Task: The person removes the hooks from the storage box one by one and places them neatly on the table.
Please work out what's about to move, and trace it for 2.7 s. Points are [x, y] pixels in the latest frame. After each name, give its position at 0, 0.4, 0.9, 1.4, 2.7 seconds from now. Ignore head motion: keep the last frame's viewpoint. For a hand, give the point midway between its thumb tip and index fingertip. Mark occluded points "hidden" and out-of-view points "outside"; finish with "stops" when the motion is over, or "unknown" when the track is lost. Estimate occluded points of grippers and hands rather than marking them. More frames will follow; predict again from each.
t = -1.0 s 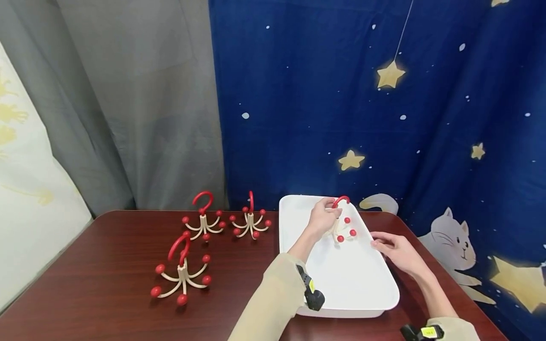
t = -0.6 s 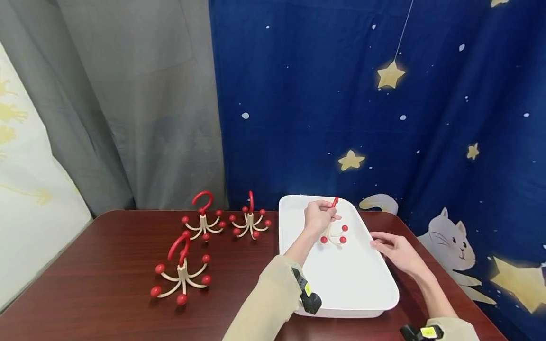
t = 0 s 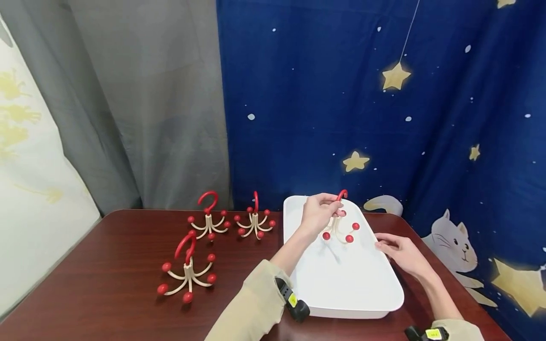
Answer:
red and cream multi-prong hook: [338, 221] [331, 216] [312, 219] [280, 222] [251, 264]
left hand: [337, 202] [330, 197] [311, 200] [277, 204] [242, 247]

